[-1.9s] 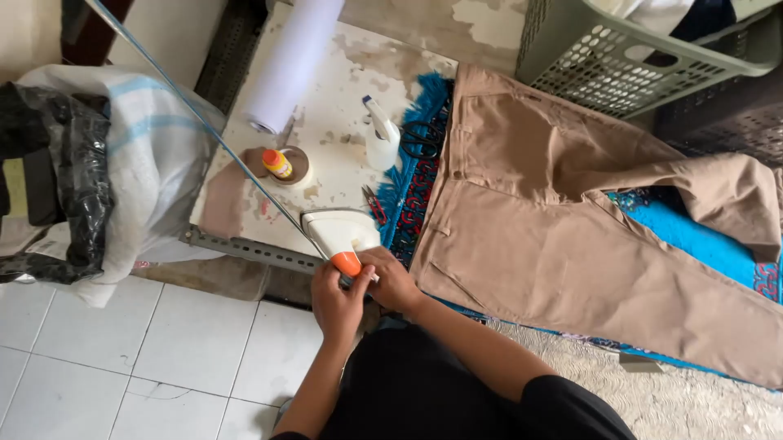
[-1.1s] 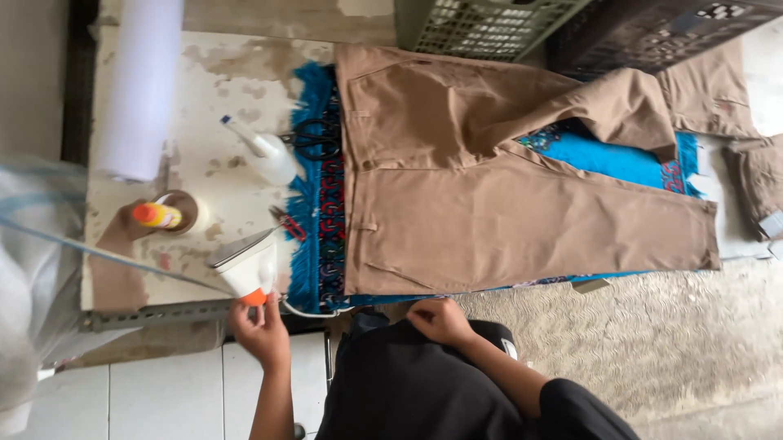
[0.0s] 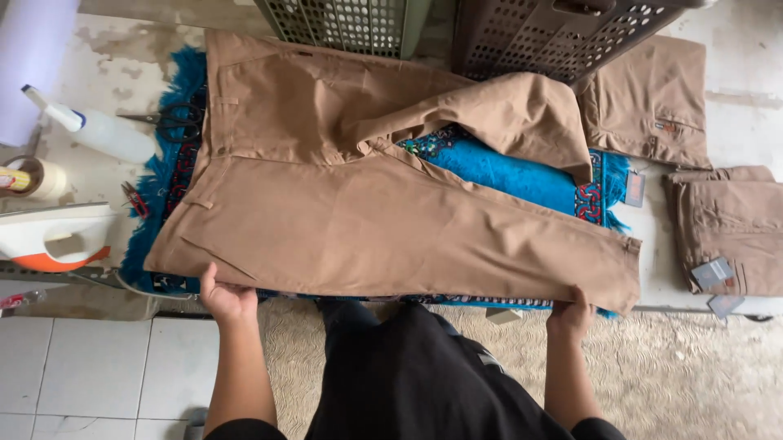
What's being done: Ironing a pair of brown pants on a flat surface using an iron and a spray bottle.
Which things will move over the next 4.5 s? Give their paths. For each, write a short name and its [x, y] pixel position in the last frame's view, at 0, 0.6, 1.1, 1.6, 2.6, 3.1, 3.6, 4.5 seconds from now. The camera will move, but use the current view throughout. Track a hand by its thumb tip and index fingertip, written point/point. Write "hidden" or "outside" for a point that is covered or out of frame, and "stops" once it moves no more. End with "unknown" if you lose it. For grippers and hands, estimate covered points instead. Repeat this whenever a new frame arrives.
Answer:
brown pants: [361, 183] [373, 187] [373, 207] [377, 211] [367, 195] [356, 198] [331, 188] [353, 190]
left hand: [208, 257]/[213, 252] [208, 280]/[213, 258] [231, 324]/[235, 308] [255, 314]/[260, 317] [242, 238]/[217, 243] [188, 276]/[186, 282] [177, 258]/[181, 265] [295, 219]/[263, 205]
right hand: [580, 281]/[588, 292] [606, 292]/[595, 270] [599, 344]/[601, 332] [553, 382]/[557, 364] [499, 293]/[496, 295] [471, 307]/[470, 315] [473, 305]/[472, 301] [510, 162]/[514, 182]

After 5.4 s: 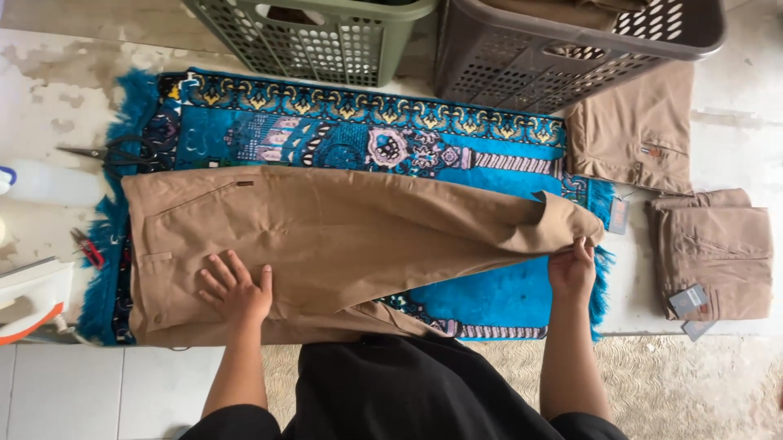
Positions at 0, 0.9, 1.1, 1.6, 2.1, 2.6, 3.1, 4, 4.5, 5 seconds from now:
brown pants: [343, 244] [351, 249] [361, 248] [360, 251] [366, 247] [369, 255] [370, 229] [373, 229] [375, 230] [369, 230]
left hand: [267, 266]/[229, 253] [317, 204]/[314, 175] [318, 193]/[315, 191] [323, 202]/[316, 187] [296, 188]/[302, 184] [312, 205]/[310, 196] [312, 171]/[291, 148] [350, 254]/[333, 228] [384, 310]/[351, 282] [372, 310]/[337, 288]
right hand: [584, 236]/[587, 226] [602, 215]/[604, 208] [638, 232]/[651, 241] [626, 244]/[625, 237] [633, 220]/[640, 229] [629, 237]/[648, 223] [631, 145]/[660, 125] [630, 197]/[633, 204] [518, 237]/[539, 208] [443, 262]/[426, 245]

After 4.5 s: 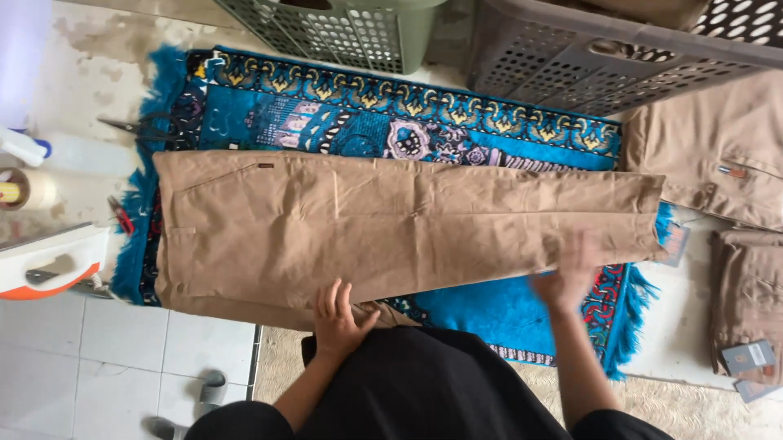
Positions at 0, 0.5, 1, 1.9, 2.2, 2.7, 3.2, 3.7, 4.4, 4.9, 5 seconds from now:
brown pants: [379, 232] [375, 230] [371, 239] [368, 245] [373, 242] [367, 245] [379, 245] [373, 245] stops
left hand: [379, 314]/[348, 282] [370, 312]/[335, 285] [327, 341]/[330, 316] [345, 321]/[348, 309] [355, 327]/[373, 296] [367, 327]/[390, 304] [384, 278]/[381, 243] [390, 198]/[387, 169] [323, 169]/[301, 148] [381, 177]/[377, 175] [381, 171]/[385, 157]
right hand: [537, 258]/[564, 230] [450, 272]/[432, 253] [468, 268]/[438, 253] [571, 272]/[554, 247] [647, 307]/[668, 252] [640, 268]/[665, 274] [584, 224]/[611, 203] [534, 218]/[553, 187] [555, 187]/[571, 169] [465, 179]/[479, 178] [465, 174]/[472, 158]

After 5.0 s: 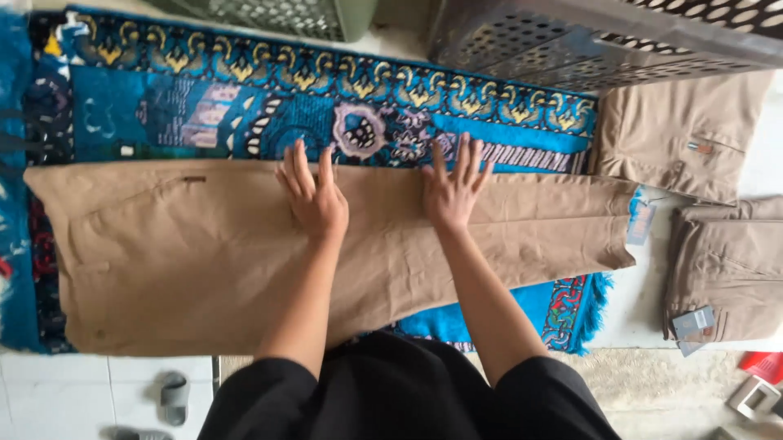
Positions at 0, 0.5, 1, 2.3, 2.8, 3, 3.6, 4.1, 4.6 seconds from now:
left hand: [326, 171]/[329, 152] [383, 209]/[369, 173] [402, 246]/[399, 209] [79, 288]/[39, 278] [302, 261]/[302, 235] [96, 244]/[63, 224] [208, 217]/[178, 182] [222, 215]/[187, 180] [224, 217]/[190, 180]
right hand: [426, 165]/[433, 145] [580, 229]/[601, 211] [470, 217]/[473, 186] [414, 232]/[428, 201] [415, 232]/[430, 201] [415, 232]/[429, 201] [351, 227]/[348, 188] [318, 168]/[319, 152] [355, 128]/[348, 132]

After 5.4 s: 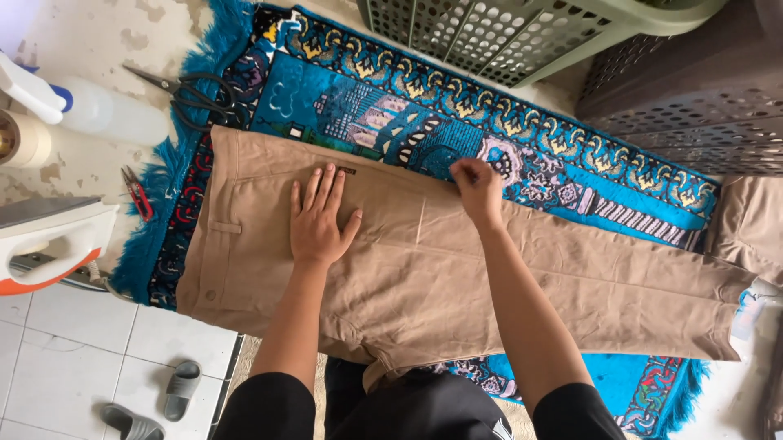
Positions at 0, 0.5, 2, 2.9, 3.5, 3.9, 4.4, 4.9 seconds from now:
white spray bottle: [88, 108] [88, 108] [88, 108] [88, 108] [84, 96] [292, 291] [501, 396] [502, 395]
right hand: [454, 164]/[455, 163] [487, 158]/[479, 157] [405, 323]/[417, 307] [118, 166]/[127, 97] [73, 105]/[116, 66] [293, 302]/[316, 265] [501, 401]/[516, 383] [482, 392]/[516, 356]

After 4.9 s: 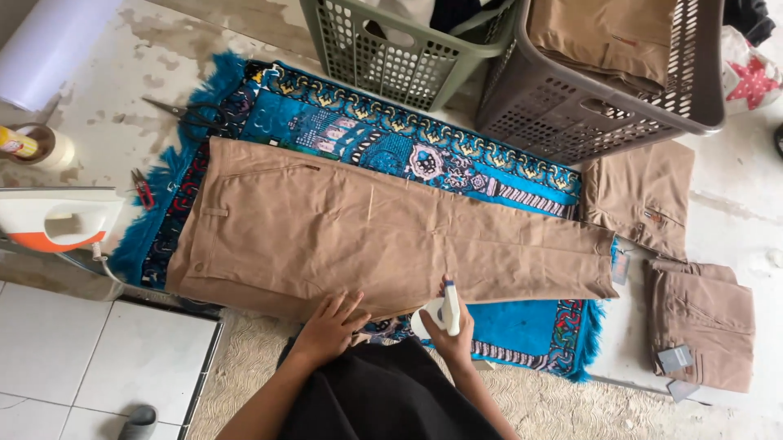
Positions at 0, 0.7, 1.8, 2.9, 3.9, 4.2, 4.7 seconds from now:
white spray bottle: [438, 317] [462, 351] [511, 358] [577, 351] [595, 361] [584, 357] [557, 349]
left hand: [354, 336]/[370, 316] [348, 338]/[365, 317] [431, 337]/[438, 304] [438, 340]/[448, 307] [435, 344]/[443, 308] [424, 334]/[428, 298] [406, 339]/[408, 302]
right hand: [423, 316]/[445, 285] [448, 340]/[456, 332] [501, 347]/[511, 343] [585, 325]/[590, 328] [610, 337]/[608, 343] [597, 330]/[595, 338] [567, 324]/[564, 329]

